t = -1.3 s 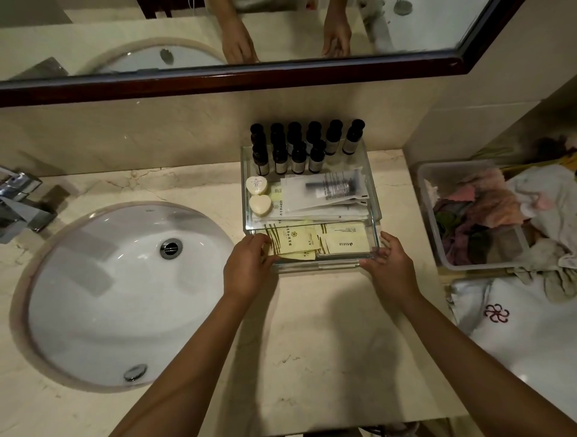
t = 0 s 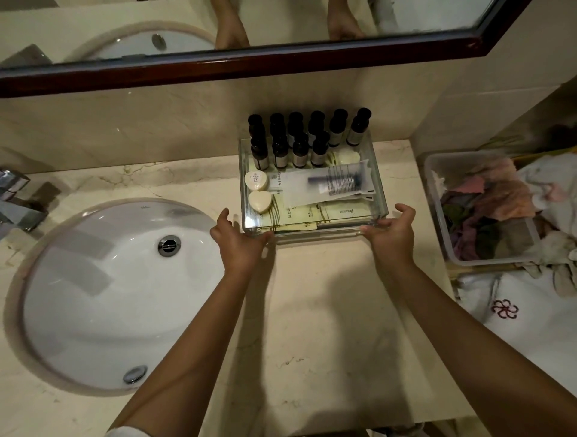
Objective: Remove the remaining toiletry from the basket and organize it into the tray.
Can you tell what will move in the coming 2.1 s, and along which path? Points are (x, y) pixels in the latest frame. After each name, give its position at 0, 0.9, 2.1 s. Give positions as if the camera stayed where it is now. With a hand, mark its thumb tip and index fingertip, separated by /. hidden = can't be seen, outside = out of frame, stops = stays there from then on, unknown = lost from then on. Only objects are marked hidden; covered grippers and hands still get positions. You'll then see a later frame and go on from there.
left hand: (272, 231)/(228, 207) (288, 225)/(229, 195) (281, 231)/(236, 200)
right hand: (358, 228)/(389, 206) (359, 225)/(390, 201) (362, 216)/(386, 201)

